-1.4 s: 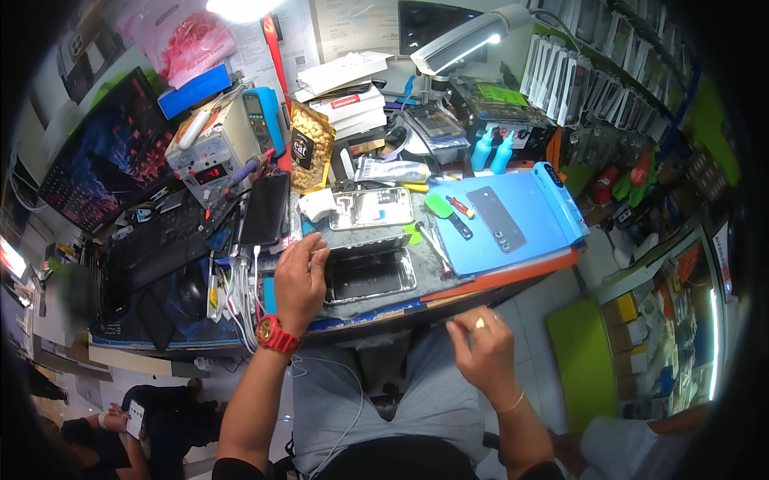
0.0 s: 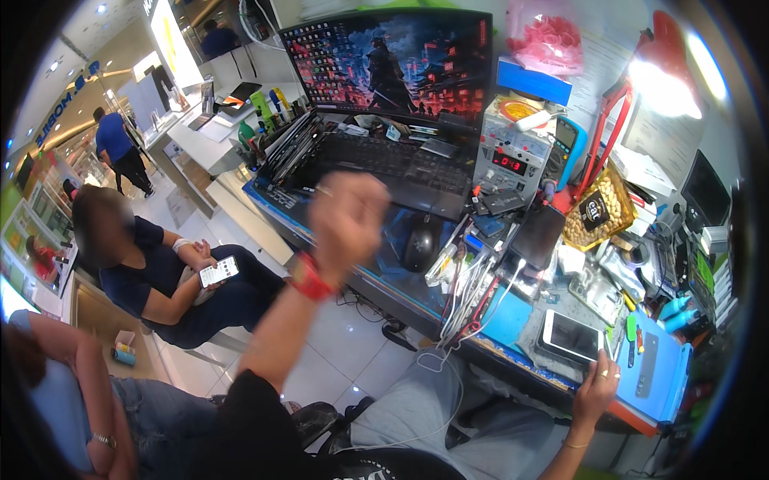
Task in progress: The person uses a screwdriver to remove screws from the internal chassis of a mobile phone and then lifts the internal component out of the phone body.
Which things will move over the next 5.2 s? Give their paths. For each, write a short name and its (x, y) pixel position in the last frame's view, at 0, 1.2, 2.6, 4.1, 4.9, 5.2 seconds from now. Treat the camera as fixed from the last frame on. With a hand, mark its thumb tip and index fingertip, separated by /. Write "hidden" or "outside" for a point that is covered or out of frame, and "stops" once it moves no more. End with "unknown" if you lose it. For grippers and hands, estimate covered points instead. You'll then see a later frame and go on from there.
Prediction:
silver screwdriver with blue cap: (603, 349) (603, 349) (603, 346) (657, 360) (631, 359) (618, 340)
silver screwdriver with red cap: (611, 356) (611, 356) (611, 348) (669, 386) stops
slim screwdriver with blue cap: hidden hidden (603, 351) (667, 377) stops
left hand: (380, 190)/(376, 191) (237, 109)/(233, 101) (529, 351)/(540, 321) (547, 294)/(550, 286) (540, 351)/(558, 277) (538, 355)/(559, 275)
right hand: (596, 364)/(603, 351) (579, 370)/(590, 359) (596, 363)/(599, 359) (649, 362)/(649, 361) (611, 365)/(641, 343) (600, 342)/(634, 319)

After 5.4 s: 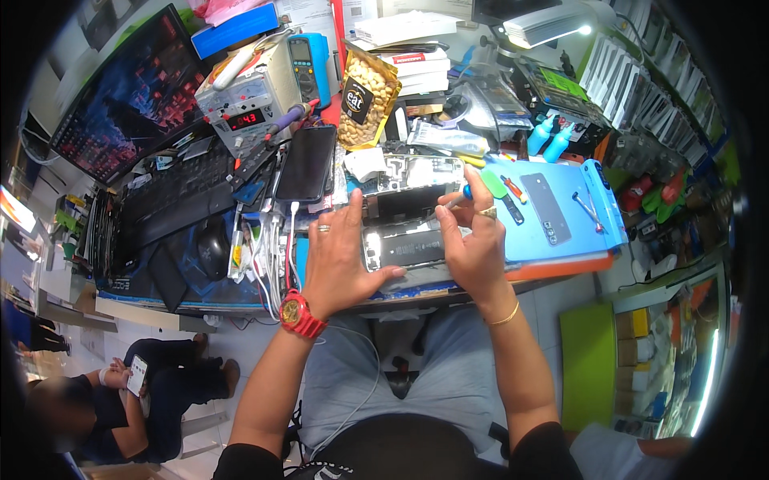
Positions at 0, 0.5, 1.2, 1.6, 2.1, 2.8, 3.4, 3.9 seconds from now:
silver screwdriver with blue cap: (457, 202) (458, 204) (459, 205) (455, 204) (441, 203) (400, 207) (397, 212) hidden
right hand: (441, 210)/(464, 165) (446, 212)/(465, 171) (446, 212)/(465, 172) (442, 214)/(458, 172) (432, 209)/(439, 167) (385, 223)/(394, 177) (385, 221)/(392, 176) (371, 220)/(381, 203)

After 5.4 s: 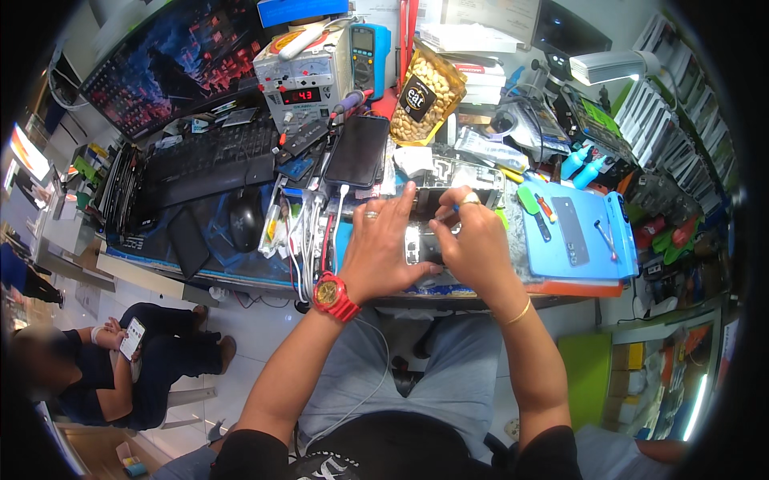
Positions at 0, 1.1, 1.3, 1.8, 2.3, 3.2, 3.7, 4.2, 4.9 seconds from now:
white phone with hinged-open screen: (430, 236) (449, 235) (449, 235) (450, 235) (450, 236) (435, 237) (435, 238) stops
silver screwdriver with blue cap: (446, 215) (527, 260) (526, 259) (525, 257) (538, 263) (452, 204) (451, 205) (449, 213) hidden
right hand: (433, 223)/(444, 207) (527, 267)/(527, 254) (528, 267)/(523, 249) (531, 274)/(516, 239) (530, 272)/(531, 263) (438, 211)/(445, 184) (437, 211)/(443, 188) (434, 216)/(443, 200) (421, 207)/(431, 199)

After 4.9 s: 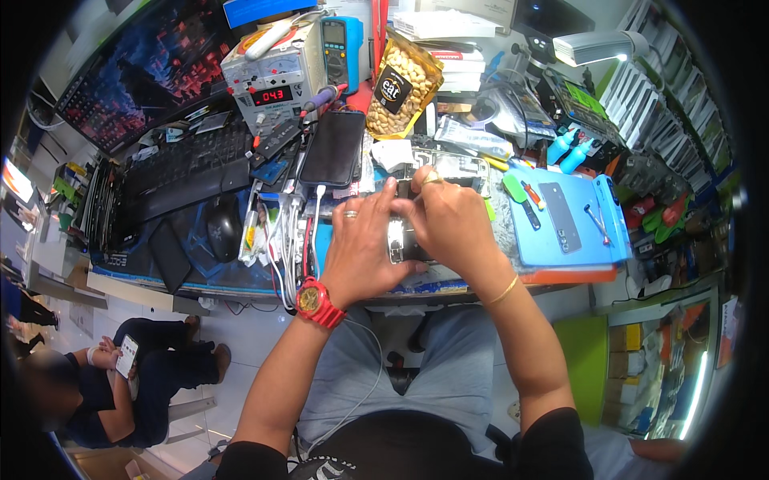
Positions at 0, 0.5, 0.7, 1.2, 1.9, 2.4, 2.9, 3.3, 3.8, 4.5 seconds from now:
white phone with hinged-open screen: (415, 235) (410, 235) (410, 236) (411, 237) (436, 230) (436, 229) (436, 229) (437, 229) (432, 229) (425, 223)
silver screwdriver with blue cap: hidden hidden hidden hidden (528, 238) (532, 262) (520, 255) (524, 258) hidden hidden
right hand: (403, 202)/(414, 193) (400, 199)/(407, 191) (404, 198)/(411, 182) (411, 201)/(419, 183) (518, 241)/(529, 249) (519, 262)/(521, 256) (516, 265)/(507, 238) (524, 272)/(507, 237) (454, 265)/(449, 249) (426, 254)/(418, 237)

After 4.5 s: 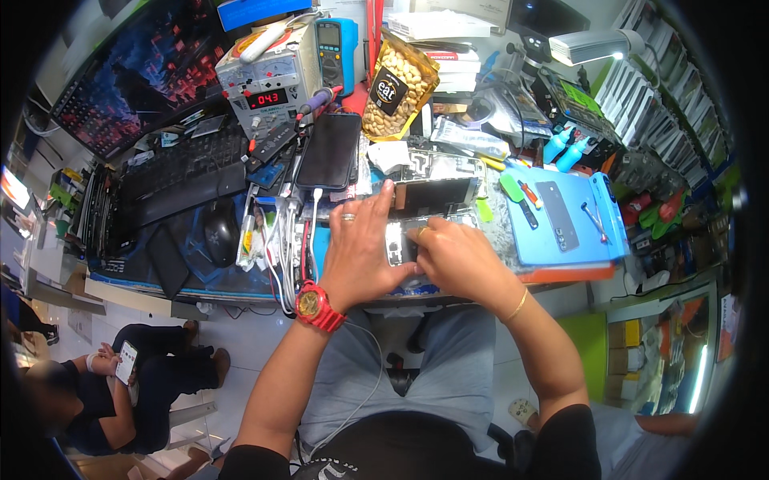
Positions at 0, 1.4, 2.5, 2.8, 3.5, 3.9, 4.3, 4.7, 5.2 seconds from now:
white phone with hinged-open screen: (423, 224) (431, 229) (434, 225) (450, 228) (437, 241) (439, 242) (442, 252) (453, 230) (445, 237)
left hand: (416, 270)/(386, 179) (414, 271)/(380, 181) (407, 257)/(386, 185) (412, 260)/(389, 201) (398, 242)/(393, 222) (408, 243)/(403, 230) (415, 247)/(411, 234) stops
right hand: (425, 256)/(416, 239) (605, 217)/(614, 200) (388, 287)/(383, 275) (359, 255)/(352, 230) (572, 201)/(576, 194) (555, 213)/(556, 205) (486, 241)/(487, 230) (281, 222)/(265, 215) (259, 301)/(249, 270)

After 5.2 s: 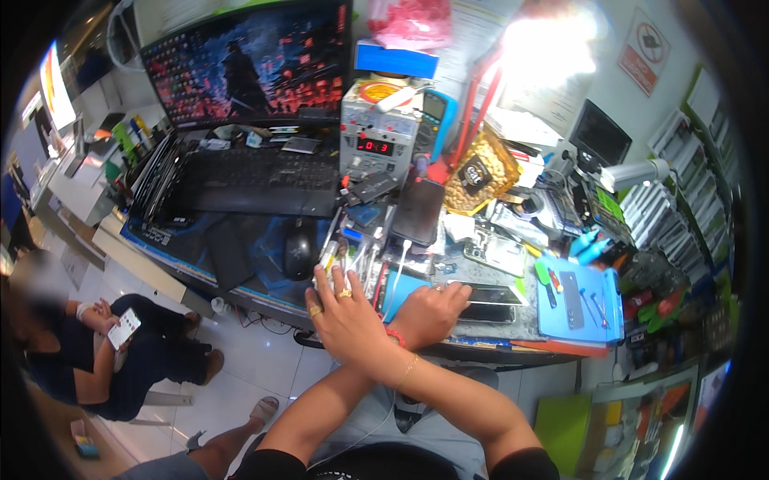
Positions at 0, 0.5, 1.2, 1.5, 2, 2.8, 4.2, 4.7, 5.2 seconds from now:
silver phone chassis: (495, 252) (495, 252) (485, 250) (488, 248) (500, 237) (490, 244) stops
silver screwdriver with red cap: (604, 312) (604, 312) (604, 312) (604, 312) (604, 312) (604, 312) (620, 297) (554, 305) (528, 279)
left hand: (459, 307)/(462, 291) (445, 323)/(454, 299) (445, 321)/(454, 295) (446, 321)/(454, 294) (444, 322)/(454, 295) (436, 319)/(445, 294) (454, 282)/(453, 270) (455, 266)/(455, 259) (465, 322)/(455, 252)
right hand: (318, 319)/(314, 290) (491, 311)/(496, 296) (487, 267)/(479, 232) (490, 262)/(482, 220) (501, 250)/(497, 212) (521, 245)/(520, 239) (627, 296)/(629, 290) (546, 306)/(560, 282) (513, 280)/(529, 256)

